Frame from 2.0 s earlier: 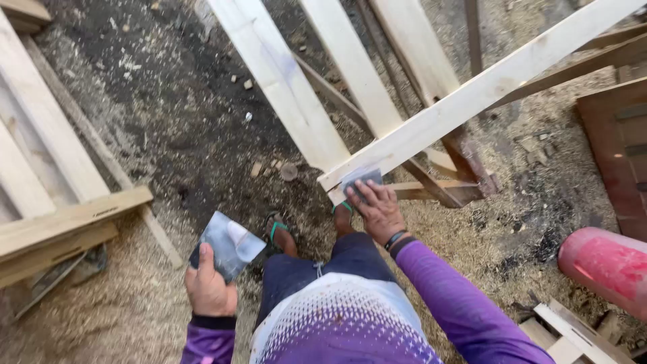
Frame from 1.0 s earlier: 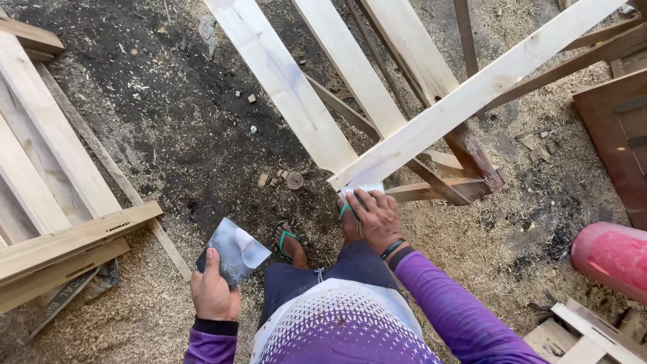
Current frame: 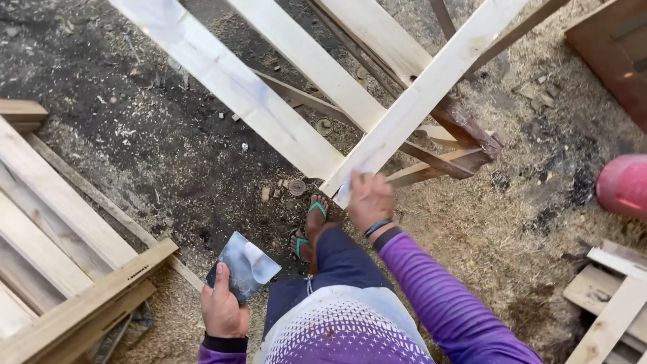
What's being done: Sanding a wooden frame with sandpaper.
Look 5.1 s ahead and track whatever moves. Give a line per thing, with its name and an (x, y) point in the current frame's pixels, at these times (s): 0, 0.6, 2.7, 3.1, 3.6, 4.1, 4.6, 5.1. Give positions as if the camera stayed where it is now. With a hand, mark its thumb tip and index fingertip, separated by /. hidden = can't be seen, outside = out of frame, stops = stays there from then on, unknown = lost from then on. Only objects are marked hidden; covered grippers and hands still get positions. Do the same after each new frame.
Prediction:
large metal putty scraper with black grip: (245, 267) (283, 166) (282, 41) (278, 42) (274, 54) (275, 82) (234, 142) (199, 241)
small metal putty scraper: (349, 189) (382, 170) (315, 193) (287, 181) (327, 219) (406, 252) (389, 164) (342, 164)
left hand: (218, 264)/(232, 254) (259, 153)/(274, 164) (297, 22)/(309, 25) (292, 23)/(286, 32) (289, 25)/(284, 34) (261, 52)/(271, 67) (201, 129)/(222, 133) (170, 257)/(186, 245)
right hand: (357, 187)/(356, 171) (385, 177)/(377, 153) (313, 186)/(328, 200) (288, 184)/(286, 184) (334, 228)/(338, 225) (414, 257)/(420, 246) (399, 185)/(384, 164) (363, 182)/(343, 186)

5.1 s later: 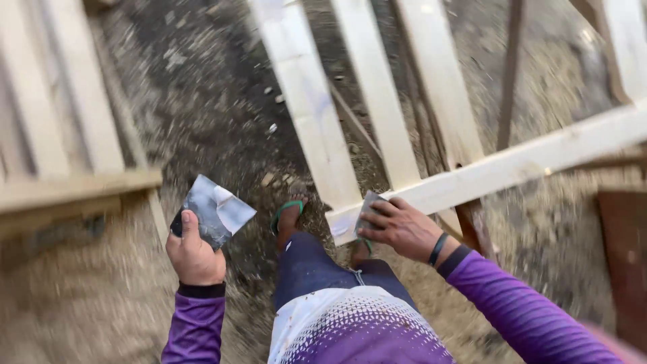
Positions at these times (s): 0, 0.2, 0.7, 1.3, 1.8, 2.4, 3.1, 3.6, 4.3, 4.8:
large metal putty scraper with black grip: (215, 212) (234, 310) (276, 362) (269, 339) (269, 324) (262, 321) (256, 320) (274, 292) (605, 263) (617, 209)
small metal putty scraper: (371, 211) (357, 225) (335, 235) (381, 211) (360, 227) (367, 233) (395, 210) (442, 240) (597, 255) outside
left hand: (185, 215)/(201, 210) (207, 325)/(218, 308) outside (246, 358)/(254, 344) (244, 336)/(251, 324) (235, 334)/(247, 325) (229, 331)/(241, 321) (253, 300)/(259, 286) (597, 292)/(622, 270) (603, 204)/(614, 200)
right hand: (381, 238)/(361, 231) (377, 245)/(356, 244) (357, 245)/(339, 249) (399, 227)/(376, 228) (372, 249)/(350, 241) (377, 256)/(356, 248) (407, 228)/(390, 225) (450, 242)/(436, 223) (608, 255)/(576, 232) outside

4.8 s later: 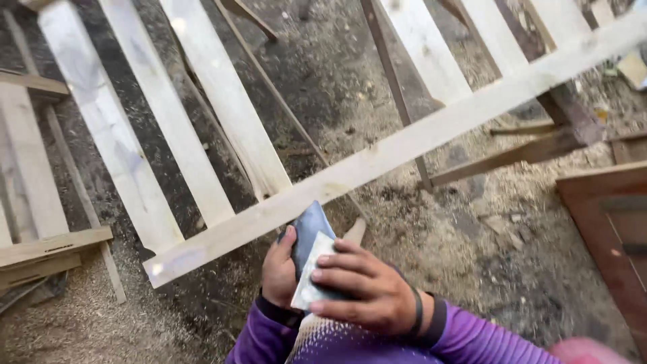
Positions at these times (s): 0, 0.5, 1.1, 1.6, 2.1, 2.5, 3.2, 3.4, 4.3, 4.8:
large metal putty scraper with black grip: (310, 231) (277, 234) (200, 249) (194, 285) (193, 291) (199, 295) (213, 276) (215, 267) (211, 252) (205, 264)
small metal putty scraper: (317, 273) (335, 213) (334, 198) (336, 205) hidden hidden (384, 147) (388, 157) hidden hidden
left hand: (287, 228)/(309, 222) (249, 233)/(258, 220) (164, 257)/(181, 244) (157, 294)/(176, 283) (159, 296)/(172, 288) (162, 298)/(180, 291) (179, 276)/(191, 278) (184, 263)/(195, 256) (180, 250)/(192, 247) (176, 258)/(186, 260)
right hand: (342, 290)/(326, 284) (341, 242)/(317, 230) (345, 207)/(324, 197) (349, 209)/(330, 196) (346, 207)/(328, 196) (386, 159)/(366, 149) (384, 171)/(366, 152) (392, 176)/(372, 160) (385, 136)/(374, 137) (385, 133)/(390, 135)

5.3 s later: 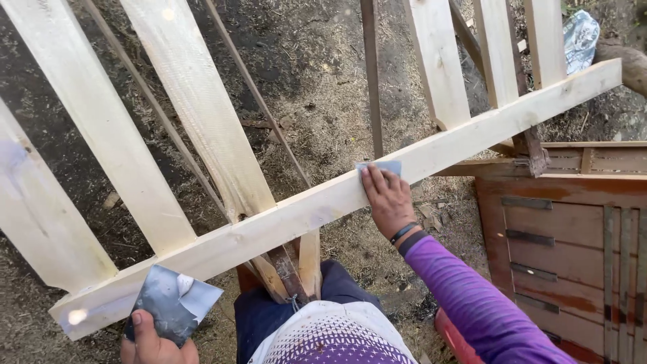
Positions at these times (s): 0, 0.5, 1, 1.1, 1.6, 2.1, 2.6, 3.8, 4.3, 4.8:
large metal putty scraper with black grip: (176, 304) (177, 307) (171, 320) (171, 317) (174, 318) (175, 330) (187, 336) outside outside (306, 334)
small metal putty scraper: (380, 173) (381, 153) (372, 157) (373, 158) (384, 170) (383, 177) (390, 201) (371, 208) (326, 272) (329, 303)
left hand: (133, 310)/(140, 294) (135, 314)/(143, 301) (129, 329)/(140, 311) (129, 324)/(140, 310) (133, 327)/(136, 308) (133, 342)/(135, 317) (144, 354)/(150, 326) outside outside outside/(316, 346)
right hand: (381, 192)/(367, 167) (398, 144)/(378, 149) (375, 152)/(363, 159) (377, 152)/(365, 159) (391, 189)/(370, 174) (386, 199)/(372, 179) (395, 222)/(377, 203) (381, 217)/(367, 204) (332, 264)/(318, 254) (326, 297)/(301, 287)

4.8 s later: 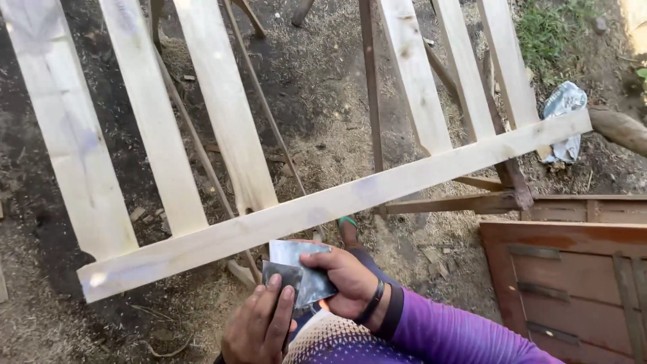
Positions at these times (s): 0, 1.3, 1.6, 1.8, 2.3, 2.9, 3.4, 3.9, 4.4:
large metal putty scraper with black grip: (282, 280) (285, 342) (285, 341) (293, 343) (276, 322) outside outside (292, 354) (287, 335)
small metal putty scraper: (306, 265) (325, 245) (315, 255) (302, 284) (316, 263) (248, 211) (260, 194) (255, 213) (262, 224)
left hand: (296, 320)/(289, 290) outside/(261, 341) outside/(284, 356) outside/(292, 356) (262, 352)/(268, 331) outside outside outside (287, 360)/(292, 347)
right hand: (303, 257)/(284, 251) (348, 249)/(322, 252) (342, 256)/(316, 274) (341, 280)/(307, 306) (337, 252)/(320, 267) (262, 205)/(253, 212) (279, 201)/(262, 211) (267, 208)/(255, 215) (276, 209)/(266, 226)

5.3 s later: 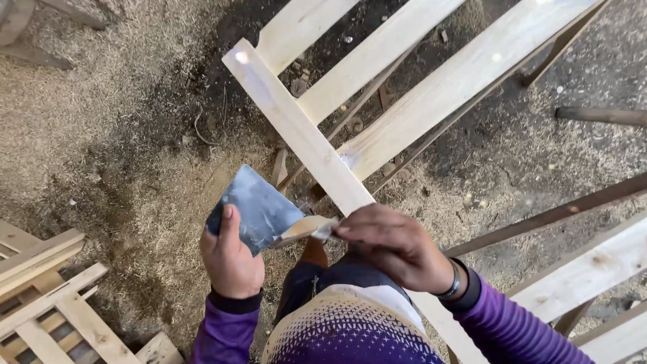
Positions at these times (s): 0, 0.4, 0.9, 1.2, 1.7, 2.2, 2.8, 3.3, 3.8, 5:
large metal putty scraper with black grip: (253, 209) (285, 224) (286, 229) (263, 221) (228, 250) (229, 260) (228, 258) (233, 256) (236, 263) (243, 268)
small metal putty scraper: (328, 231) (321, 235) (337, 207) (331, 232) (345, 161) (359, 152) (367, 151) (363, 159) (357, 153) (369, 236)
left hand: (227, 214)/(244, 216) (265, 214)/(281, 203) (270, 217)/(277, 237) (236, 209)/(255, 216) (205, 245)/(213, 235) (207, 255)/(215, 247) (207, 252)/(216, 245) (212, 250)/(222, 241) (215, 257)/(223, 247) (226, 292)/(229, 262)
right hand: (367, 253)/(338, 241) (340, 272)/(322, 250) (352, 243)/(322, 227) (348, 241)/(330, 245) (358, 159)/(341, 159) (361, 172)/(342, 159) (369, 169)/(350, 151) (366, 180)/(347, 169) (357, 172)/(341, 161) (383, 233)/(371, 206)

